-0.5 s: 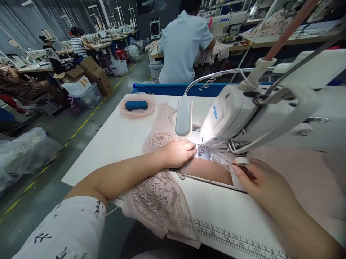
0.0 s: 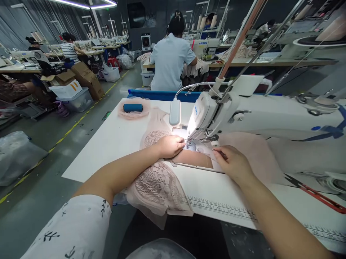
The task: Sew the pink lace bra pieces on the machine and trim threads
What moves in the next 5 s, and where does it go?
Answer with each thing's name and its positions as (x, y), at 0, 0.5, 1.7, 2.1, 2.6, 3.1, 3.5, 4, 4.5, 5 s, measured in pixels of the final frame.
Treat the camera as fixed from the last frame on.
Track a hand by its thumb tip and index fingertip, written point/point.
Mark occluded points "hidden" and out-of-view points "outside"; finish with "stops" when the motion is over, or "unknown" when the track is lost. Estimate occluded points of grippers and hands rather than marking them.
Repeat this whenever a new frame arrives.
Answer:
pink lace bra: (155, 168) (157, 166) (147, 174) (144, 173) (146, 164) (146, 159) (144, 165) (152, 160) (146, 163) (150, 144)
wooden-handled awl: (216, 150) (218, 149) (218, 151) (212, 156) (211, 155) (210, 155) (210, 156) (210, 154) (210, 154) (211, 158)
left hand: (183, 148)/(184, 146) (183, 147)/(185, 145) (175, 151)/(178, 146) (174, 149)/(169, 152) (169, 140)/(166, 141) (169, 136)/(165, 138) (164, 134)/(163, 133) (161, 202)/(172, 177) (163, 160)/(171, 146) (166, 192)/(167, 173)
right hand: (216, 152)/(214, 152) (218, 151)/(215, 154) (217, 151)/(226, 159) (212, 156)/(217, 165) unknown

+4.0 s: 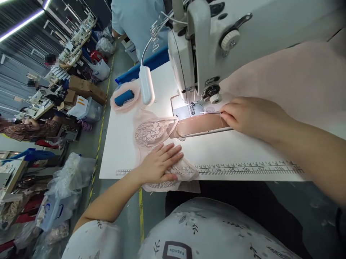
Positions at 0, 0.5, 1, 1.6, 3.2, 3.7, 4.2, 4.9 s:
pink lace bra: (157, 145) (154, 149) (149, 131) (146, 139) (169, 139) (168, 143) stops
wooden-handled awl: (222, 113) (221, 113) (221, 118) (212, 122) (208, 124) (209, 119) (205, 120) (208, 118)
left hand: (178, 180)/(183, 154) (168, 140)/(172, 123) (180, 170)/(175, 152) (140, 177)/(148, 173) (166, 114)/(170, 111) (184, 125)/(189, 116) (180, 117)/(181, 121) (183, 120)/(186, 119)
right hand: (224, 114)/(227, 120) (224, 114)/(224, 119) (225, 118)/(224, 120) (206, 125)/(204, 127) (221, 128)/(206, 128) (218, 119)/(218, 127) (214, 120)/(211, 127) (215, 116)/(217, 126)

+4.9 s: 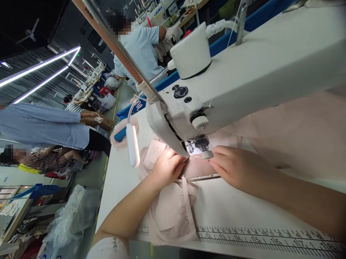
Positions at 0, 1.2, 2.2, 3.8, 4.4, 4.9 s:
pink lace bra: (168, 193) (168, 194) (171, 197) (170, 194) (173, 195) (174, 198)
left hand: (183, 162)/(186, 160) (186, 163)/(191, 159) (187, 162)/(193, 159) (186, 164)/(192, 156) (186, 163)/(190, 162) (188, 164)/(190, 164)
right hand: (216, 160)/(222, 171) (218, 160)/(217, 168) (219, 163)/(210, 162) (221, 166)/(227, 175) (223, 161)/(206, 157) (224, 160)/(207, 156)

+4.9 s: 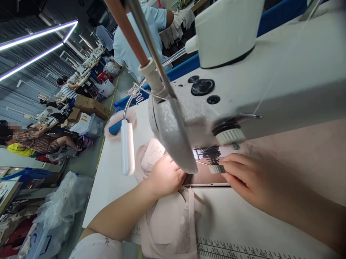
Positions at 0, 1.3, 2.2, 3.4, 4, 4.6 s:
right hand: (227, 169)/(208, 162) (226, 177)/(206, 168) (229, 171)/(208, 166) (227, 169)/(211, 165) (226, 170)/(210, 165) (227, 167)/(220, 169)

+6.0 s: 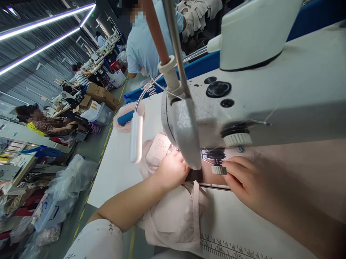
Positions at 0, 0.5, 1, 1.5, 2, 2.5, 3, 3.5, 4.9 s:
wooden-handled awl: (212, 165) (218, 166) (219, 166) (215, 166) (218, 166) (212, 165) (212, 160) (212, 159) (228, 169)
right hand: (227, 171)/(218, 167) (227, 170)/(216, 166) (228, 172)/(216, 166) (225, 170)/(225, 179) (225, 168)/(219, 172) (227, 170)/(217, 171) (233, 173)/(231, 180) (232, 172)/(232, 179) (229, 171)/(221, 166)

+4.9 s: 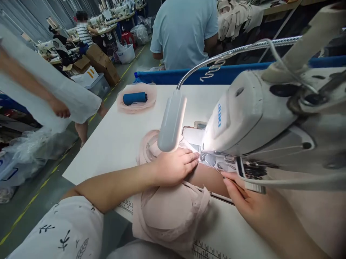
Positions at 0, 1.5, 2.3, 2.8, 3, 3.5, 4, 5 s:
pink lace bra: (167, 193) (168, 192) (168, 190) (168, 189) (169, 187) (151, 196) (149, 191) (142, 192)
wooden-handled awl: (230, 180) (234, 181) (234, 180) (232, 179) (237, 179) (241, 181) (230, 179) (231, 195)
left hand: (191, 169)/(199, 162) (192, 168)/(199, 161) (190, 166)/(199, 158) (190, 165)/(199, 156) (191, 165)/(200, 155) (172, 174)/(182, 164) (170, 150)/(168, 152) (169, 152)/(167, 156)
right hand: (231, 182)/(222, 175) (248, 186)/(243, 189) (246, 184)/(242, 187) (243, 184)/(237, 184) (246, 183)/(243, 182) (245, 179)/(240, 175) (235, 178)/(232, 179) unknown

